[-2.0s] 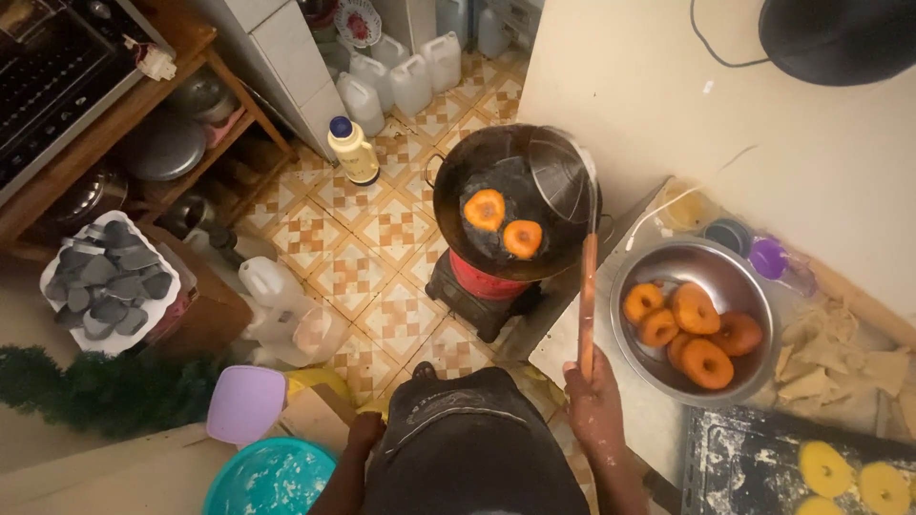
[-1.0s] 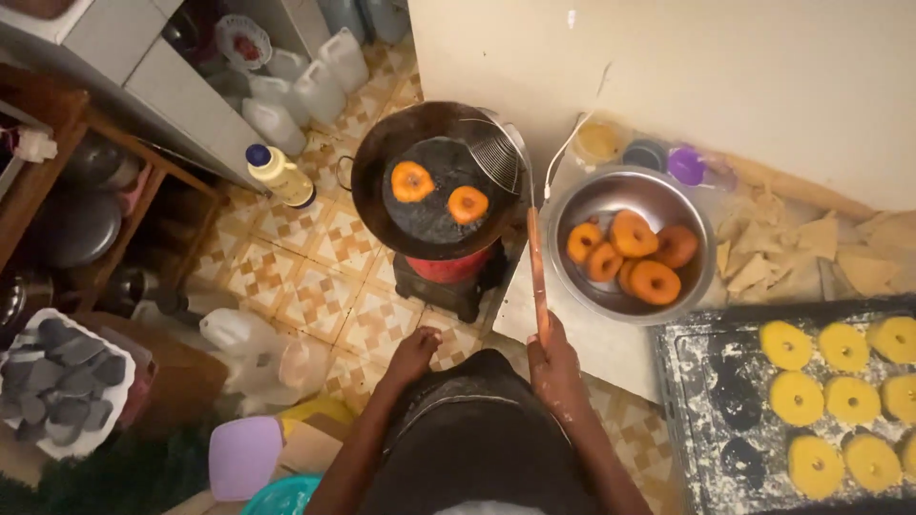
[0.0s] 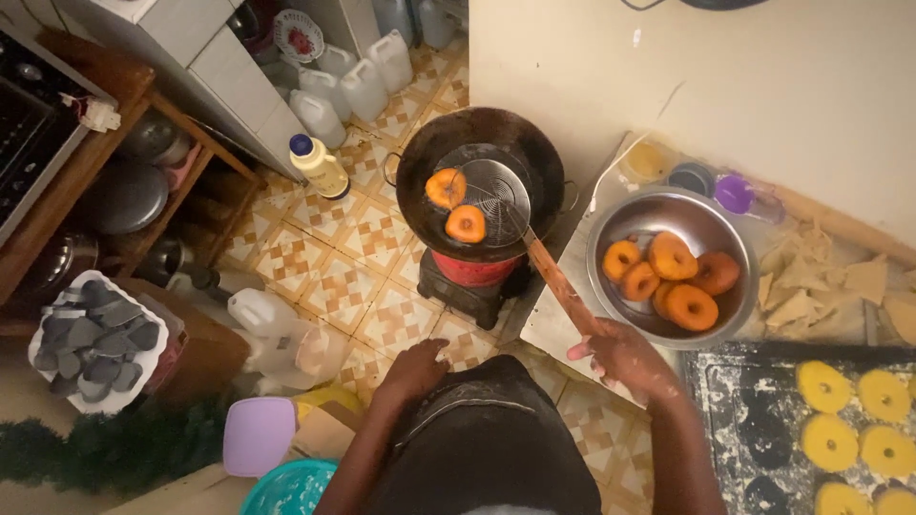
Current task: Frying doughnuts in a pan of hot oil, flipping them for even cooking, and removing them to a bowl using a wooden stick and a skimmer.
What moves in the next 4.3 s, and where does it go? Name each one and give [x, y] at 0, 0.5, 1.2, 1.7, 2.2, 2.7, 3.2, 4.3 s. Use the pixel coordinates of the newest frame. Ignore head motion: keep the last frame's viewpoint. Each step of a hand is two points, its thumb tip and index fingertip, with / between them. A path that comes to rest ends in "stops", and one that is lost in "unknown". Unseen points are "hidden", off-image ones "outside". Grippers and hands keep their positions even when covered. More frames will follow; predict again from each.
wire skimmer with wooden handle: [532, 243] [494, 252] [484, 231] [485, 225] [479, 224] [474, 212] [463, 217] [411, 222]
golden-brown fried doughnut: [465, 223] [447, 198] [483, 173] [472, 167] [464, 165] [455, 151] [447, 157] [438, 161]
yellow dough ring: [830, 442] [830, 442] [830, 442] [830, 442] [831, 443] [849, 444] [845, 451] [495, 228]
left hand: [446, 361]/[447, 343] [488, 318]/[495, 315] [469, 296]/[470, 296] [466, 293]/[468, 295] [464, 293]/[467, 294] [460, 281]/[460, 288] [451, 285]/[451, 290] [403, 284]/[412, 275]
right hand: [591, 345]/[575, 333] [541, 345]/[533, 336] [695, 416]/[696, 403] [857, 467]/[854, 489] [841, 444]/[843, 466] [857, 433]/[874, 445] [863, 460]/[876, 452] [501, 232]/[494, 218]

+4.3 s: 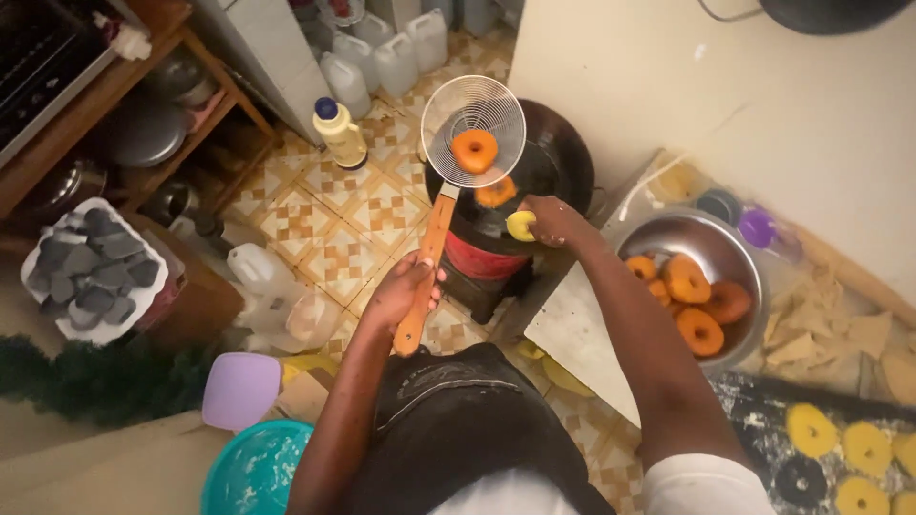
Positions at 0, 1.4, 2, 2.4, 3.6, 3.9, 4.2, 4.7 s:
wire skimmer with wooden handle: [445, 203] [456, 201] [502, 192] [505, 193] [458, 183] [446, 191] [432, 203] [436, 204]
golden-brown fried doughnut: [474, 149] [471, 147] [488, 130] [485, 129] [464, 125] [466, 130] [455, 145] [459, 149]
yellow dough ring: [521, 225] [486, 181] stops
yellow dough ring: outside outside outside outside [654, 373] [547, 241] [520, 222] [492, 227]
left hand: [428, 264]/[436, 256] [437, 263]/[435, 261] [463, 247]/[469, 247] [466, 250]/[470, 244] [429, 250]/[432, 253] [430, 256]/[430, 256] [421, 266]/[428, 258] [424, 269]/[432, 260]
right hand: [529, 229]/[524, 214] [775, 487]/[775, 486] outside outside [654, 376]/[654, 358] [550, 251]/[552, 232] [519, 223]/[518, 208] [502, 235]/[494, 225]

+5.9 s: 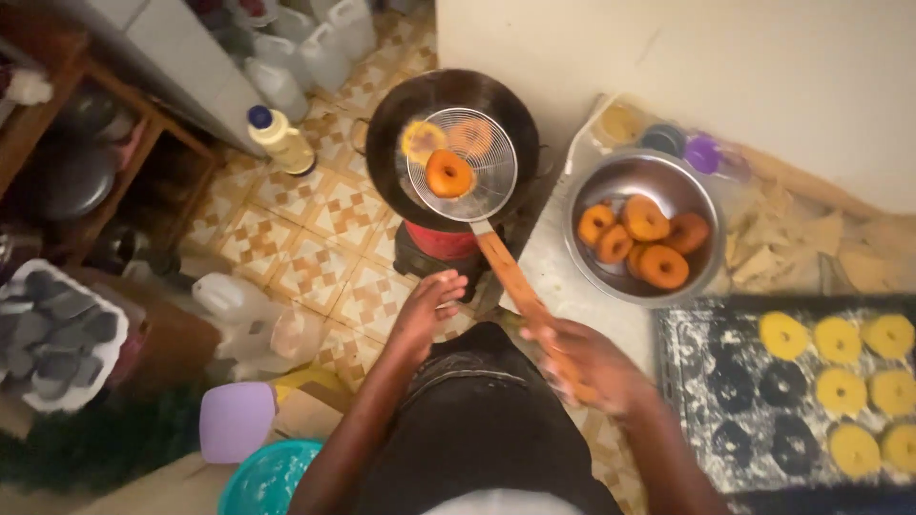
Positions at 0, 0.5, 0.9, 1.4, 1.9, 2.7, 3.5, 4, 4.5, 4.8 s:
wire skimmer with wooden handle: [488, 240] [661, 291] [715, 283] [628, 276] [411, 193] [355, 196] [355, 189] [327, 209] [319, 227] [303, 230]
golden-brown fried doughnut: [448, 173] [638, 232] [612, 191] stops
yellow dough ring: [784, 335] [784, 335] [784, 335] [784, 335] [784, 335] [787, 333] [792, 341] [516, 221] [401, 176] [392, 171]
left hand: [445, 279]/[454, 272] [486, 328]/[494, 330] [502, 345]/[502, 333] [536, 353]/[550, 327] [442, 270]/[451, 263] [395, 263]/[399, 258] [395, 258]/[397, 246] [386, 270]/[381, 265] [373, 288]/[380, 273] [361, 287]/[367, 273]
right hand: [556, 321]/[531, 336] [670, 408]/[659, 425] [664, 381]/[652, 396] [595, 397]/[588, 393] [703, 356]/[705, 349] [798, 323]/[796, 340] [787, 350]/[789, 332] [516, 224]/[516, 212] [406, 162]/[413, 162] [398, 168]/[406, 165]

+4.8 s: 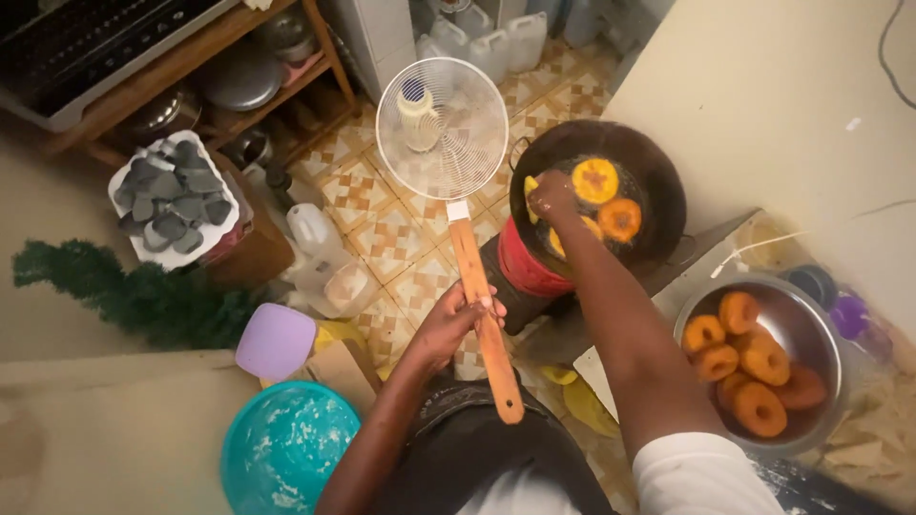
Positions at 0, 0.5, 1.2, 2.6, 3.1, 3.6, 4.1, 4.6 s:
wire skimmer with wooden handle: [461, 226] [475, 216] [604, 269] [704, 247] [687, 232] [683, 247] [673, 237] [665, 235]
yellow dough ring: [594, 180] [594, 180] [594, 180] [594, 180] [594, 180] [594, 180] [594, 180] [609, 192]
yellow dough ring: [532, 197] [585, 204] stops
left hand: [489, 300]/[494, 288] [506, 294]/[510, 283] [561, 318]/[561, 300] [479, 328]/[479, 323] [445, 345]/[446, 347] [447, 348]/[448, 353] stops
right hand: [534, 195]/[540, 195] [585, 251]/[585, 257] [612, 396]/[599, 369] [659, 366]/[682, 343] [660, 342]/[674, 317] [674, 350]/[688, 329] [677, 334]/[676, 317] [677, 334]/[681, 318]

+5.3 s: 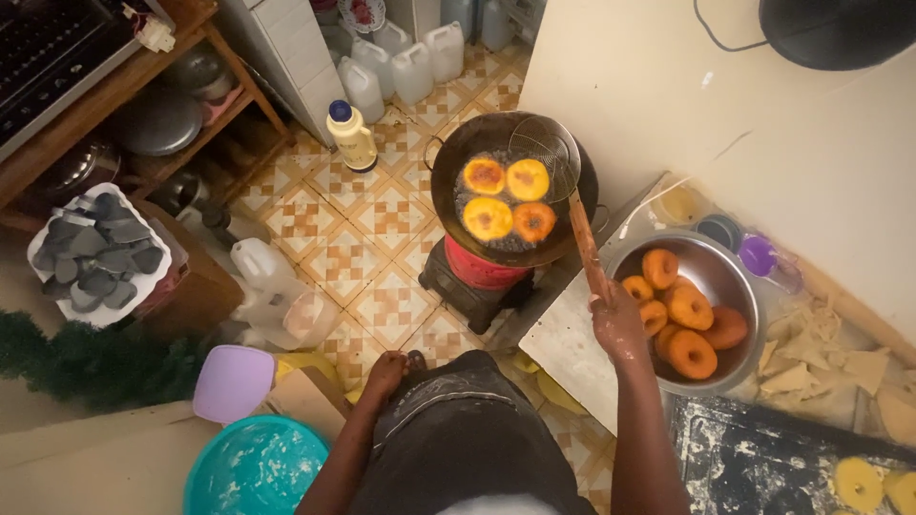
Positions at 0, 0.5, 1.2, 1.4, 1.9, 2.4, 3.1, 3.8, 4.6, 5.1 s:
wire skimmer with wooden handle: [575, 205] [580, 205] [584, 203] [584, 206] [584, 212] [576, 223] [590, 215] [567, 227] [549, 238] [552, 244]
yellow dough ring: [527, 179] [533, 179] [523, 184] [517, 188] [512, 194] [539, 173] stops
right hand: [597, 295]/[597, 281] [598, 294]/[606, 281] [612, 304]/[619, 289] [618, 304]/[626, 290] [626, 309]/[632, 292] [607, 325]/[614, 303] [609, 321]/[622, 299] [590, 322]/[587, 287] [586, 339]/[582, 324] [580, 343]/[580, 329]

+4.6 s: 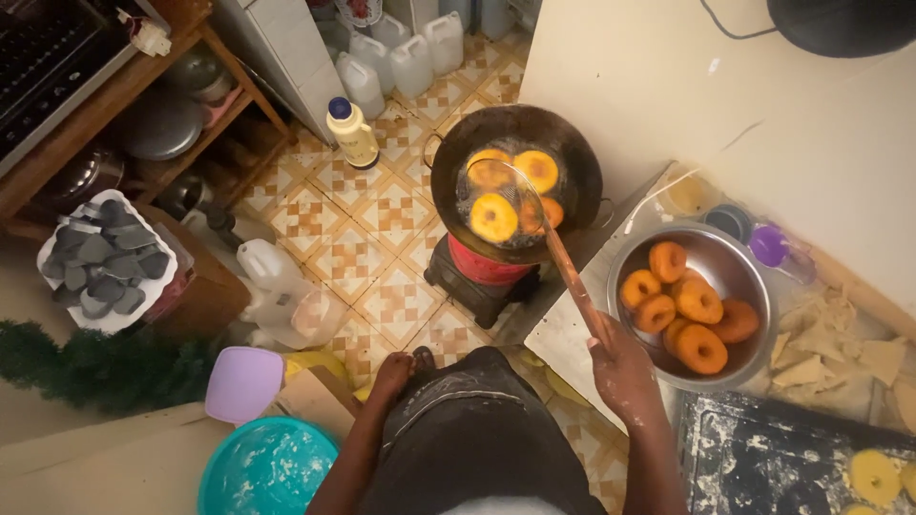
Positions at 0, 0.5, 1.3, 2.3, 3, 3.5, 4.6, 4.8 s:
wire skimmer with wooden handle: [552, 236] [555, 242] [554, 241] [554, 241] [551, 245] [541, 248] [577, 245] [598, 243]
right hand: [592, 339]/[588, 322] [586, 342]/[586, 327] [589, 351]/[584, 355] [585, 339]/[580, 337] [582, 352]/[579, 331] [571, 368]/[577, 340] [611, 382]/[624, 351] [626, 384]/[638, 347]

